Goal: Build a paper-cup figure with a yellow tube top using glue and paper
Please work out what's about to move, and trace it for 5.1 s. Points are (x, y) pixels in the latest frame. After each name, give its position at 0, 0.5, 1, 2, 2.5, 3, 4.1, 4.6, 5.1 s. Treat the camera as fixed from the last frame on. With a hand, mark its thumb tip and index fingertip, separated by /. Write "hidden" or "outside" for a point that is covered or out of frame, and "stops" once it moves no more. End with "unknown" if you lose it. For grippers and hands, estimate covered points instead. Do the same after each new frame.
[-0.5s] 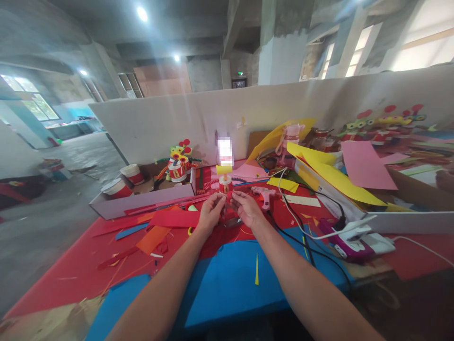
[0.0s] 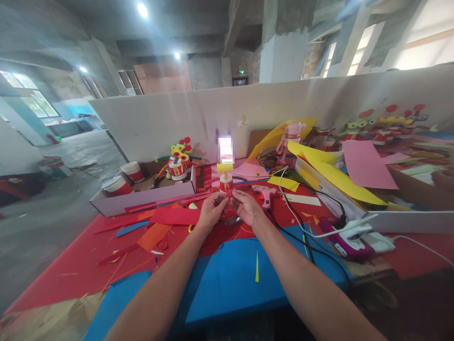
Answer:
pink hot glue gun: (265, 192) (265, 192) (265, 192) (265, 192) (265, 192) (265, 192) (263, 186) (242, 191) (239, 190)
small red paper piece: (230, 194) (231, 195) (231, 196) (223, 195) (226, 196) (224, 196) (221, 197) (215, 195) (217, 195)
left hand: (231, 198)/(227, 201) (230, 198)/(228, 202) (232, 199)/(227, 203) (220, 197)/(218, 198) (224, 200)/(225, 200) (225, 197)/(225, 195) (223, 197)/(221, 197) (216, 195)/(214, 197) (216, 195)/(215, 198)
right hand: (231, 193)/(235, 192) (230, 193)/(234, 192) (229, 194)/(233, 193) (226, 199)/(229, 199) (227, 199)/(226, 200) (222, 199)/(227, 200) (261, 201)/(265, 195) (242, 198)/(246, 202) (240, 199)/(239, 194)

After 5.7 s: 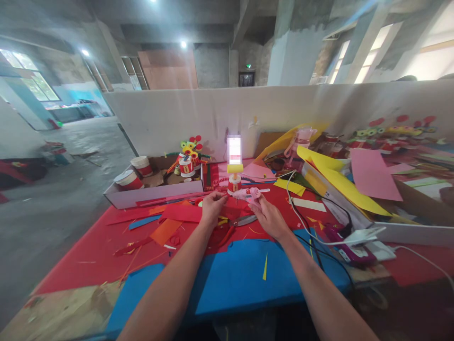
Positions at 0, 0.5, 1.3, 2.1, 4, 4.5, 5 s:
pink hot glue gun: (250, 194) (251, 194) (251, 193) (254, 192) (270, 199) stops
small red paper piece: (229, 195) (229, 195) (230, 195) (228, 195) (209, 190) stops
left hand: (229, 196)/(226, 198) (230, 196)/(226, 198) (230, 197)/(226, 199) (229, 195)/(226, 198) (207, 192)/(207, 193) (210, 192)/(210, 193) (211, 192)/(212, 191)
right hand: (252, 204)/(250, 195) (252, 204)/(250, 197) (254, 203)/(252, 195) (256, 200)/(254, 197) (217, 190)/(214, 192) (217, 190)/(214, 193) unknown

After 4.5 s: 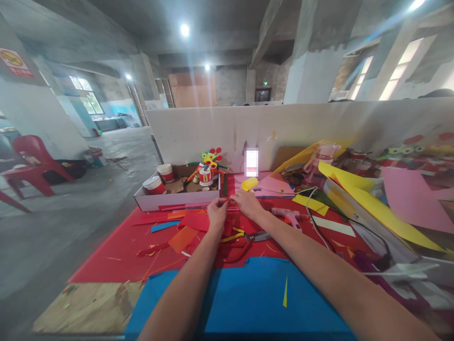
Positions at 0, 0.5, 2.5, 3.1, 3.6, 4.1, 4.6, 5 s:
left hand: (228, 201)/(227, 202) (229, 201)/(229, 200) (221, 204)/(224, 199) (244, 217)/(242, 220) (248, 220)/(248, 221) (269, 210)/(265, 209) (262, 208)/(257, 209) (259, 208)/(255, 210)

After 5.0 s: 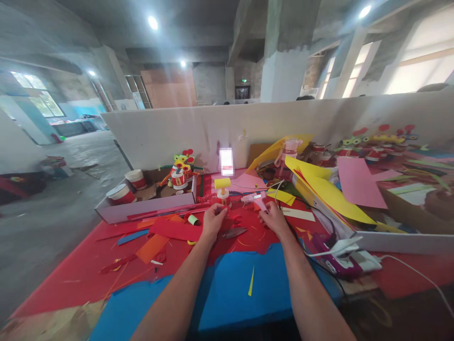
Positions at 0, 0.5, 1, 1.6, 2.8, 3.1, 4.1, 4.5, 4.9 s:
pink hot glue gun: (256, 205) (251, 200) (247, 203) (246, 204) (246, 204) (246, 204) (246, 205) (246, 204) (250, 203)

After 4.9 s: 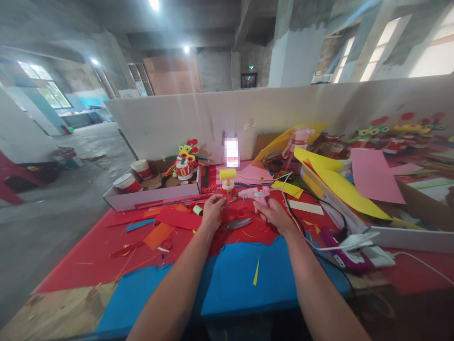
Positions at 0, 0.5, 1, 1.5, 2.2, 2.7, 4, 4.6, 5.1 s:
pink hot glue gun: (257, 194) (265, 199) stops
small red paper piece: (228, 199) (229, 199) (232, 196) (265, 179) (258, 182) (258, 182) (254, 181) stops
left hand: (229, 198)/(224, 199) (228, 198)/(225, 199) (230, 196)/(229, 201) (234, 195)/(235, 195) (248, 183)/(246, 183) (246, 181)/(248, 182) (250, 180)/(247, 181) stops
right hand: (255, 201)/(256, 210) (262, 204)/(266, 211) (236, 194)/(239, 194) (265, 176)/(264, 179) (258, 182)/(259, 182) (261, 184)/(257, 184) (254, 183)/(254, 183) (254, 183)/(253, 179) (256, 185)/(254, 178)

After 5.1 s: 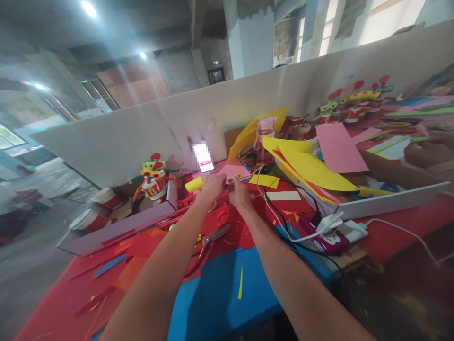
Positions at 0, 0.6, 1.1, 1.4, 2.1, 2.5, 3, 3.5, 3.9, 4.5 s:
left hand: (225, 185)/(224, 184) (222, 183)/(227, 178) (196, 218)/(201, 214) (195, 225)/(201, 219) (190, 220)/(192, 227) (189, 219)/(190, 225) (180, 219)/(183, 221) (198, 246)/(205, 240) (189, 239)/(199, 240) (167, 219)/(171, 215)
right hand: (231, 188)/(228, 182) (243, 176)/(241, 170) (219, 191)/(221, 199) (195, 228)/(195, 232) (227, 191)/(230, 203) (224, 219)/(221, 219) (219, 210)/(212, 206) (217, 205)/(220, 211) (216, 208)/(219, 212) (215, 210)/(215, 211)

